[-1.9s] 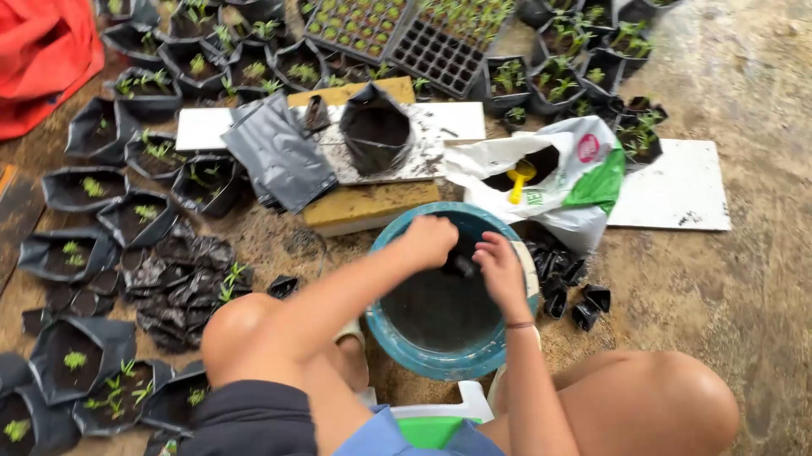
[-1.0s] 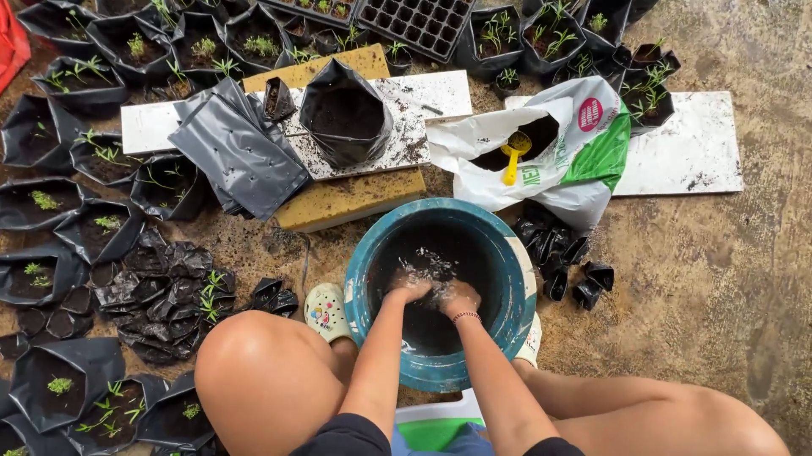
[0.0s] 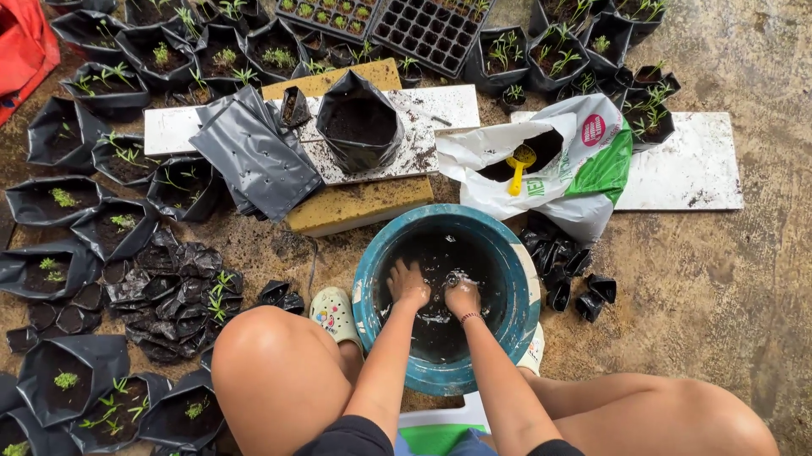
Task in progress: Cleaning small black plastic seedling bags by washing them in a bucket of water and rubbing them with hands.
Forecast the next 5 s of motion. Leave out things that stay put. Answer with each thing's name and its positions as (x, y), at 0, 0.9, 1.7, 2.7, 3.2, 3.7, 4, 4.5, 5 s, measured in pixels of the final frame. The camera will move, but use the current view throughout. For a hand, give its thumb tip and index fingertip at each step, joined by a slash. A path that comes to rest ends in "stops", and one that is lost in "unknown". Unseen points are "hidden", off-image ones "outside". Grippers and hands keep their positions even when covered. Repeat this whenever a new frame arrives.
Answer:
small black plastic seedling bag: (453, 282) (444, 296) (434, 300) (433, 283) (437, 276) (428, 272) (440, 276) (436, 272) (440, 286)
left hand: (420, 283)/(414, 266) (447, 301)/(441, 281) (417, 313)/(420, 314) (423, 288)/(425, 276) (417, 277)/(423, 268) (418, 249)/(435, 257) (434, 265)/(433, 261) (417, 259)/(419, 269) (438, 280)/(423, 274)
right hand: (453, 285)/(451, 287) (449, 317)/(452, 292) (436, 299)/(445, 296) (437, 293)/(432, 272) (452, 289)/(445, 268) (441, 292)/(432, 272) (435, 283)/(444, 269) (452, 275)/(453, 268) (442, 288)/(447, 273)

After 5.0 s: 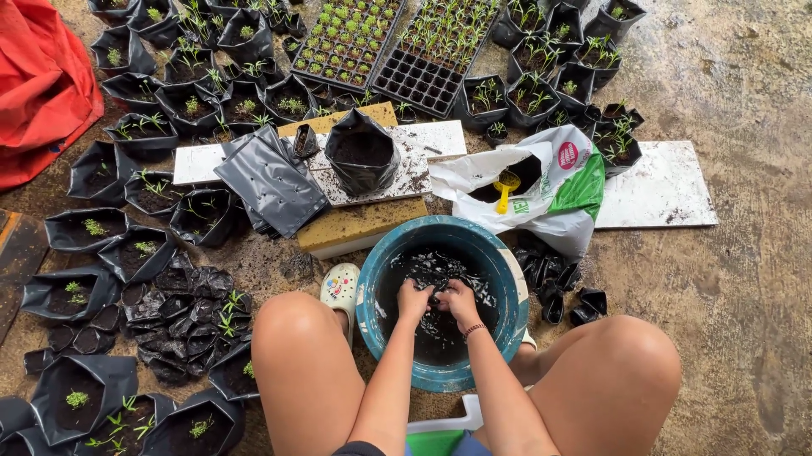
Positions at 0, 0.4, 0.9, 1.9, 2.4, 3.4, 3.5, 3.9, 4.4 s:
small black plastic seedling bag: (435, 294) (438, 282) (433, 290) (438, 282) (440, 283) (437, 284) (439, 283) (440, 279) (438, 275)
left hand: (433, 287)/(419, 284) (441, 282)/(429, 275) (424, 274)/(430, 276) (425, 274)/(425, 274) (430, 278)/(429, 279) (428, 272)/(426, 274) (429, 273)/(428, 272) (421, 267)/(423, 270) (433, 274)/(425, 275)
right hand: (437, 294)/(442, 282) (436, 287)/(443, 285) (446, 280)/(445, 274) (450, 276)/(448, 277) (452, 271)/(449, 277) (454, 270)/(450, 276) (455, 272)/(452, 278) (461, 270)/(455, 276) (445, 292)/(454, 277)

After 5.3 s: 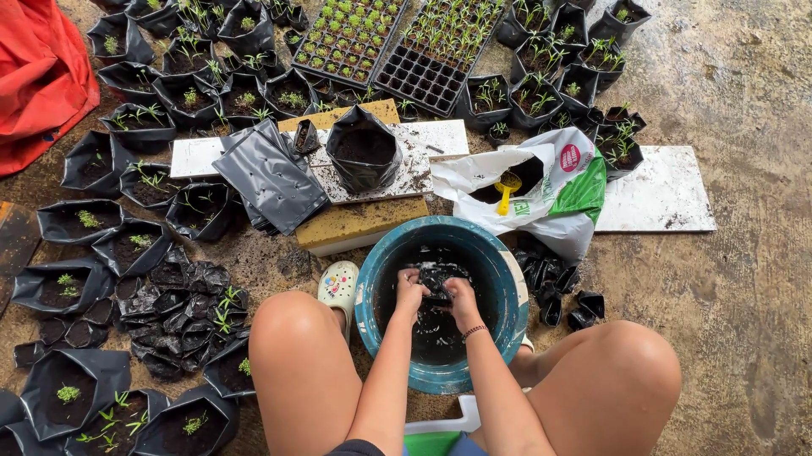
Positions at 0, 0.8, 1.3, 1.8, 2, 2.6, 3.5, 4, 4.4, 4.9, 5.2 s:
small black plastic seedling bag: (434, 286) (430, 287) (433, 292) (431, 297) (433, 304) (436, 282) (437, 283) (443, 288) (447, 285) (448, 283) (456, 283)
left hand: (428, 290)/(417, 270) (420, 265)/(429, 271) (429, 278)/(435, 272) (429, 283)/(423, 278) (413, 293)/(399, 286) (431, 301)/(425, 272) (428, 277)/(423, 270) (436, 286)/(440, 283) (437, 277)/(440, 292) (434, 267)/(445, 289) (444, 283)/(442, 266)
right hand: (449, 280)/(450, 279) (441, 276)/(441, 278) (439, 286)/(438, 283) (436, 286)/(437, 287) (443, 289)/(445, 291) (443, 294)/(445, 285) (444, 293)/(449, 286) (450, 280)/(447, 281) (460, 279)/(451, 303) (460, 273)/(451, 301) (476, 266)/(469, 281)

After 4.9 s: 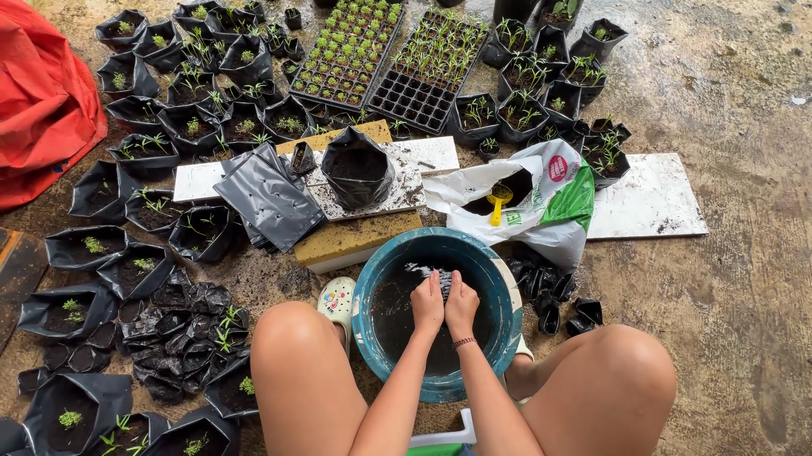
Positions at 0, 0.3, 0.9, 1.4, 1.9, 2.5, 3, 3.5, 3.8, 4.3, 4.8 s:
small black plastic seedling bag: (445, 281) (453, 281) (435, 268) (443, 268) (440, 255) (447, 262) (446, 269) (443, 259) (444, 268) (446, 265) (445, 281)
left hand: (430, 265)/(442, 288) (441, 280)/(439, 266) (437, 276)/(435, 263) (422, 278)/(423, 276) (421, 275)/(418, 270) (430, 278)/(430, 273) (427, 264)/(427, 268) (419, 261)/(419, 264) (420, 263)/(423, 267) (439, 263)/(428, 256) (434, 259)/(436, 272)
right hand: (456, 271)/(449, 299) (471, 264)/(465, 279) (440, 286)/(444, 274) (463, 281)/(463, 279) (448, 276)/(459, 265) (461, 278)/(466, 278) (468, 268)/(466, 269) (467, 267)/(465, 272) (468, 268)/(466, 273) (456, 268)/(465, 259) (462, 261)/(457, 272)

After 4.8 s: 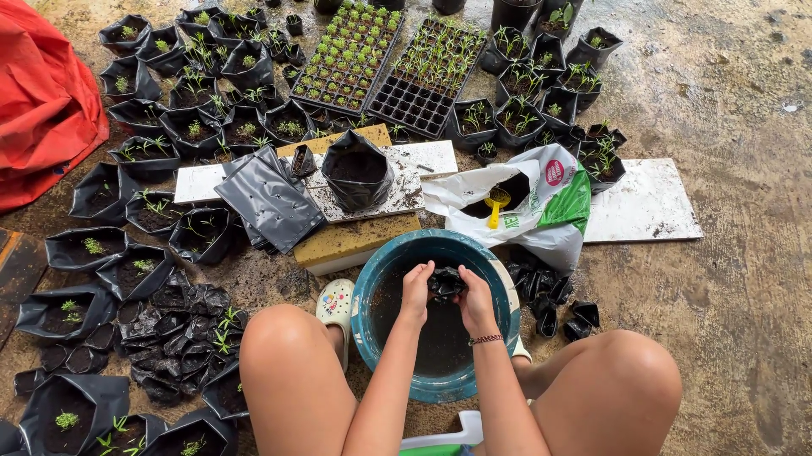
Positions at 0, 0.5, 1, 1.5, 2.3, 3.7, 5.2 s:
small black plastic seedling bag: (444, 282) (451, 267) (451, 263) (451, 270) (441, 272) (447, 273) (441, 285)
left hand: (434, 261)/(435, 274) (434, 274)/(427, 272) (429, 269)/(431, 268) (435, 266)/(436, 267) (431, 271)/(436, 266) (426, 274)/(429, 275) (428, 284)/(429, 284)
right hand: (460, 263)/(456, 274) (468, 275)/(477, 268) (472, 271)/(471, 265) (463, 270)/(463, 268) (445, 281)/(454, 279) (465, 277)/(465, 279) (456, 287)/(458, 284)

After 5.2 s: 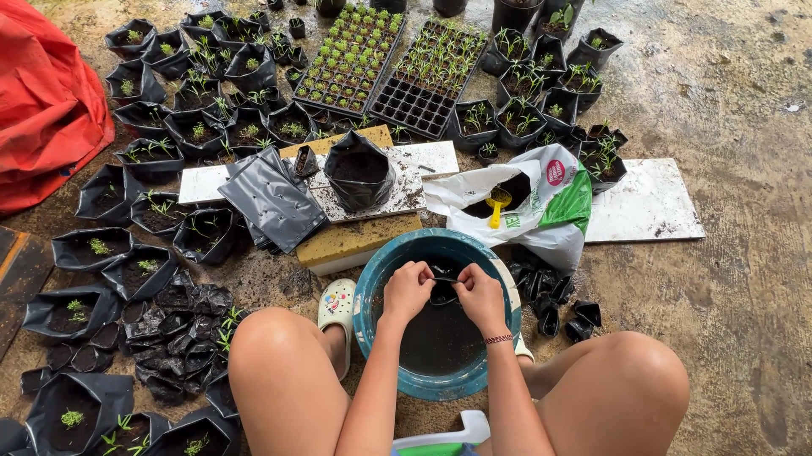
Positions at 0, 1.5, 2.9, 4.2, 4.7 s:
small black plastic seedling bag: (443, 285) (446, 296) (450, 264) (467, 252) (507, 251)
left hand: (431, 285)/(431, 285) (435, 299)/(432, 305) (457, 289)/(449, 241) (462, 260)/(454, 238) (488, 275)/(479, 244)
right hand: (459, 287)/(460, 284) (459, 293)/(445, 299) (469, 272)/(468, 267) (485, 238)/(485, 224) (519, 243)/(516, 237)

